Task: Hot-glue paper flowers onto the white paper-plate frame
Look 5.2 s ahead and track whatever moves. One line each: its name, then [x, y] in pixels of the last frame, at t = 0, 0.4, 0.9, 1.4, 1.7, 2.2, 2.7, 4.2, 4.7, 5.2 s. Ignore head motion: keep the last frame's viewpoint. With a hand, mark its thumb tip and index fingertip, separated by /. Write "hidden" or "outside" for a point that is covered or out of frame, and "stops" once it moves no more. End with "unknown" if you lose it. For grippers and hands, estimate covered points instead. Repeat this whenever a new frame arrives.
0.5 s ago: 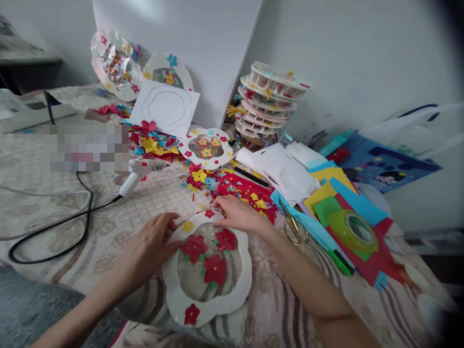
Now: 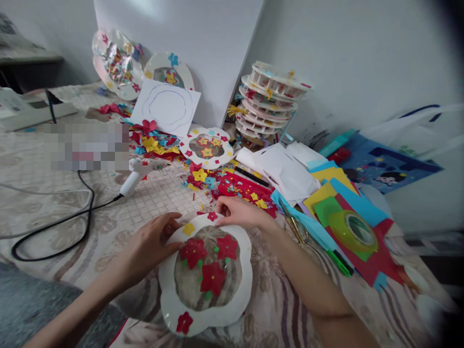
white paper-plate frame with clear window and red flowers: [206, 273] [205, 270] [205, 270] [206, 270] [208, 268] [206, 266] [205, 266] [205, 236] [202, 248] [208, 247]
left hand: [182, 241]/[181, 220] [188, 217]/[192, 218] [191, 218]/[183, 233] [190, 231]/[192, 229] [191, 227]/[192, 213] [191, 225]/[197, 214] [190, 225]/[194, 211] [183, 208]/[179, 189] [176, 226]/[175, 207] [171, 220]/[179, 209]
right hand: [216, 226]/[219, 216] [215, 224]/[213, 213] [216, 223]/[215, 215] [210, 200]/[205, 205] [209, 201]/[206, 203] [216, 194]/[216, 203] [229, 203]/[198, 203] [233, 176]/[230, 182] [230, 189]/[227, 189] [225, 207]/[218, 196]

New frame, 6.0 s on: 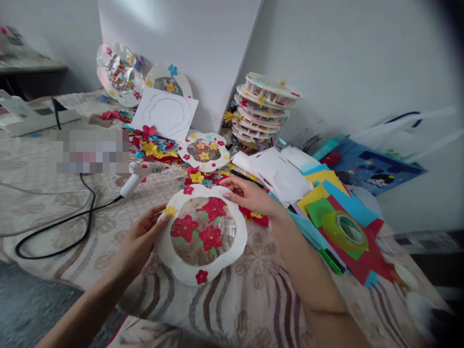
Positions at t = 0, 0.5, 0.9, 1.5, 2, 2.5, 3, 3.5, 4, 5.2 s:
white paper-plate frame with clear window and red flowers: [201, 234] [202, 240] [200, 237] [200, 240] [197, 241] [197, 242] [196, 248] [195, 251] [196, 254] [195, 258]
left hand: [171, 217]/[172, 205] [174, 218]/[175, 209] [173, 220]/[174, 211] [172, 225]/[176, 217] [170, 227]/[174, 219] [153, 206]/[160, 204] [175, 201]/[175, 196] [186, 202]/[186, 200] [184, 207]/[183, 208] [179, 209]/[181, 209]
right hand: [224, 196]/[218, 187] [225, 197]/[218, 188] [227, 198]/[220, 187] [228, 205]/[221, 191] [230, 207]/[223, 195] [227, 206]/[222, 197] [224, 210]/[218, 197] [224, 212]/[218, 199] [223, 214]/[218, 204] [234, 176]/[227, 184]

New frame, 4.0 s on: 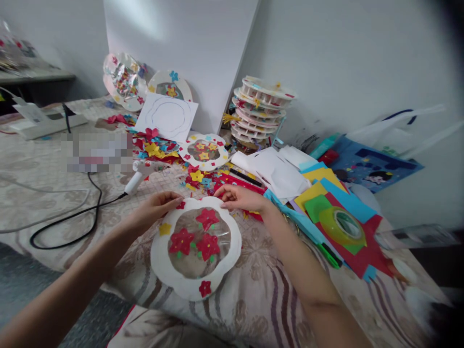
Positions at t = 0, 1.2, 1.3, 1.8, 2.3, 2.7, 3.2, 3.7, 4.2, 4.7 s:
left hand: [184, 201]/[183, 203] [179, 204]/[181, 205] [179, 205]/[182, 206] [183, 188]/[178, 198] [192, 176]/[189, 185] [197, 182]/[195, 185] [194, 179]/[193, 188] [199, 185]/[197, 186] stops
right hand: [221, 208]/[216, 200] [230, 172]/[225, 181] [228, 173]/[221, 182] [247, 165]/[243, 176] [252, 161]/[249, 171] [241, 175]/[238, 178] [242, 179]/[238, 180] [232, 185]/[227, 184] [239, 180]/[235, 181] [239, 179]/[234, 179]

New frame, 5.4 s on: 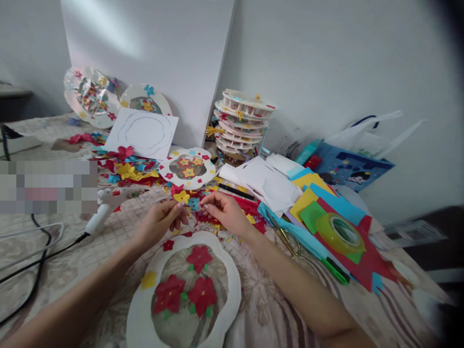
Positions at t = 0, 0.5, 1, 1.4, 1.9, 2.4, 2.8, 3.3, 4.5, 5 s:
white hot glue gun: [109, 204] [109, 204] [109, 204] [109, 204] [109, 204] [109, 204] [109, 204] [109, 204] [100, 204] [129, 223]
small red paper flower: [202, 207] [193, 211] [193, 213] [193, 217] [191, 216] [193, 217] [189, 219] [196, 215] [212, 233] [227, 238]
left hand: [187, 207]/[186, 218] [189, 210]/[188, 219] [192, 216]/[193, 215] [192, 220]/[194, 220] [191, 219]/[192, 221] [192, 221]/[192, 223] [189, 221]/[189, 226] [182, 214]/[182, 218] [108, 218]/[98, 222] [133, 244]/[126, 243]
right hand: [207, 207]/[202, 206] [198, 212]/[197, 209] [195, 219]/[198, 209] [196, 222]/[198, 211] [192, 220]/[195, 213] [198, 218]/[194, 213] [197, 223]/[187, 222] [201, 217]/[197, 218] [214, 236]/[211, 235] [229, 240]/[225, 238]

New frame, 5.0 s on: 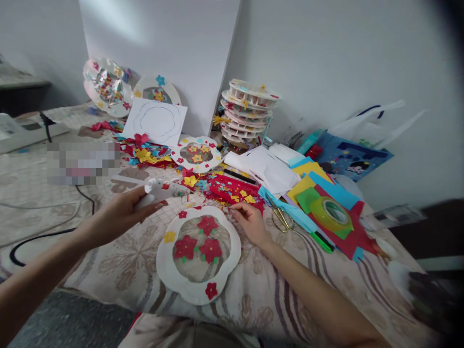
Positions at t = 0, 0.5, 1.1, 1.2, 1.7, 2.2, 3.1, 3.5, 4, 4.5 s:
white hot glue gun: [154, 192] [185, 204] [190, 205] [190, 204] [189, 204] [190, 204] [185, 204] [143, 195] [136, 189] [136, 189]
small red paper flower: [231, 210] [224, 211] [225, 212] [224, 212] [224, 212] [223, 212] [223, 212] [202, 209] stops
left hand: [159, 206]/[152, 207] [184, 217]/[171, 220] [188, 217]/[179, 218] [187, 217]/[179, 216] [186, 218]/[179, 214] [187, 217]/[181, 214] [180, 216]/[170, 219] [144, 209]/[137, 211] [140, 202]/[134, 200] [142, 201]/[135, 201]
right hand: [232, 211]/[229, 210] [229, 217]/[225, 215] [228, 217]/[223, 216] [228, 218]/[224, 216] [228, 218]/[222, 217] [227, 218]/[223, 216] [228, 217]/[223, 216] [204, 213]/[200, 216] [201, 215]/[198, 217] [208, 213]/[198, 215]

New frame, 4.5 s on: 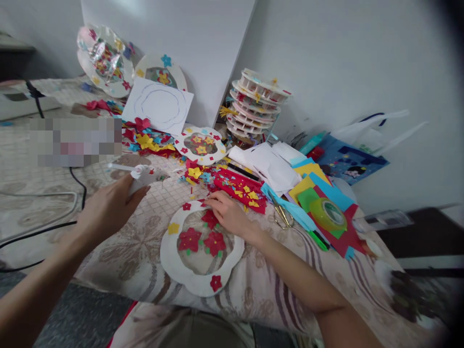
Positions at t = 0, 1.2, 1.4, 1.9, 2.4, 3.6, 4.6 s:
white hot glue gun: [141, 176] [142, 176] [142, 175] [141, 177] [138, 177] [131, 155] [135, 161]
left hand: [146, 190]/[137, 189] [149, 186]/[140, 187] [150, 186]/[142, 188] [148, 187]/[140, 188] [145, 188]/[140, 185] [139, 165]/[132, 165] [144, 169]/[134, 172]
right hand: [214, 206]/[203, 207] [216, 209]/[202, 206] [214, 209]/[199, 210] [219, 207]/[204, 206] [218, 205]/[203, 203] [250, 212]/[244, 209] [244, 214]/[246, 224]

